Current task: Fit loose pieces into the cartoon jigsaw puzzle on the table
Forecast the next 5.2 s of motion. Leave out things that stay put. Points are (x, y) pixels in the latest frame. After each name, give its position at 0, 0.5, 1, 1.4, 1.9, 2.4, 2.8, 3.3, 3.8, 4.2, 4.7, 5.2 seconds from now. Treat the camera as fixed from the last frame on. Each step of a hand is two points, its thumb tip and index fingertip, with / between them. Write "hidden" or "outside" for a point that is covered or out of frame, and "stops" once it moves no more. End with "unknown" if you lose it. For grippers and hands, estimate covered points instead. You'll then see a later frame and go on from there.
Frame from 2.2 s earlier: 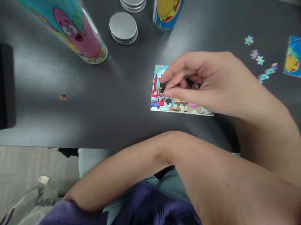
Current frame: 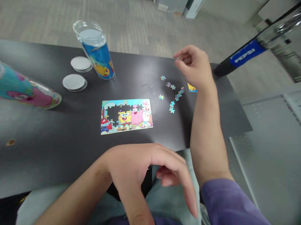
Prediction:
teal and yellow puzzle piece: (163, 78) (163, 78) (163, 78) (163, 78) (163, 78) (163, 78) (163, 78) (163, 78) (162, 79) (150, 84) (137, 96) (129, 105)
teal and pink puzzle piece: (182, 89) (182, 89) (183, 89) (183, 89) (183, 89) (180, 89) (174, 80) stops
left hand: outside/(192, 209) (192, 194)/(196, 208) (186, 192)/(195, 207) (192, 202)/(197, 208) (193, 189)/(200, 208) (195, 185)/(200, 207) (193, 186)/(200, 209) (191, 191)/(197, 206) (192, 183)/(196, 206) (201, 219)/(196, 204) unknown
right hand: (180, 61)/(178, 57) (180, 82)/(178, 80) (176, 89)/(176, 85) (177, 86)/(180, 86) (187, 93)/(186, 88) (183, 89)/(181, 85) (180, 80)/(178, 78) (170, 79)/(170, 73) (166, 81)/(165, 77) (155, 82)/(152, 81) (141, 95)/(136, 92) (133, 106)/(127, 104)

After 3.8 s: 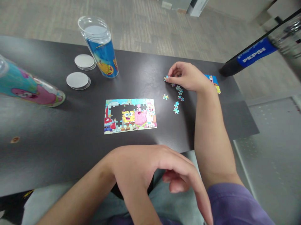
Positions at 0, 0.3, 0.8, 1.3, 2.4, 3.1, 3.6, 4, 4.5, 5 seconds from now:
teal and yellow puzzle piece: (166, 79) (154, 84) (140, 96) (132, 105) (132, 106) stops
right hand: (171, 80)/(170, 76) (161, 82)/(157, 80) (146, 95)/(140, 92) (138, 105)/(131, 103) (136, 107)/(132, 105) (136, 108)/(131, 102) (135, 105)/(132, 99) (144, 88)/(139, 86) (182, 65)/(178, 62) (185, 75)/(183, 72)

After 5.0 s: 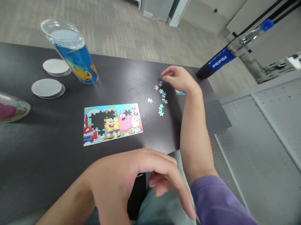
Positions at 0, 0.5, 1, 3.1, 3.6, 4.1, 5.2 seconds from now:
teal and pink puzzle piece: (161, 83) (161, 83) (132, 84) (106, 113) (105, 116) (102, 108) (96, 116)
left hand: (176, 192)/(191, 211) (179, 197)/(191, 212) (190, 193)/(188, 218) unknown
right hand: (166, 80)/(164, 77) (162, 85)/(163, 81) (137, 85)/(137, 81) (110, 111)/(104, 107) (111, 116)/(106, 113) (109, 110)/(99, 105) (109, 114)/(102, 112)

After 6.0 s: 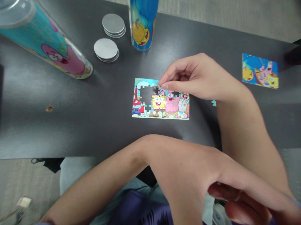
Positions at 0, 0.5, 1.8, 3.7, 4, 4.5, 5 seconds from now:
purple puzzle piece: hidden hidden (222, 65) (155, 91) stops
right hand: (173, 87)/(164, 85) (172, 88)/(163, 85) (274, 18)/(277, 5) (165, 90)/(158, 81) (164, 91)/(157, 82) (165, 83)/(161, 74) (239, 33)/(236, 25)

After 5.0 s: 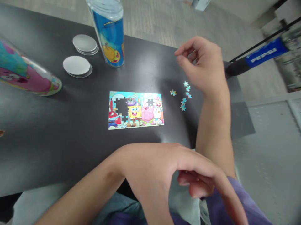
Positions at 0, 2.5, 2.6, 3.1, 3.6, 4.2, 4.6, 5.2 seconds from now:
pale blue puzzle piece: (186, 84) (118, 95) (118, 95) (118, 98) stops
right hand: (184, 58)/(181, 53) (117, 101)/(110, 96) (117, 101)/(110, 96) (115, 101)/(112, 97) (154, 76)/(148, 72) (202, 88)/(201, 84) (195, 91)/(196, 87) (198, 109)/(197, 106)

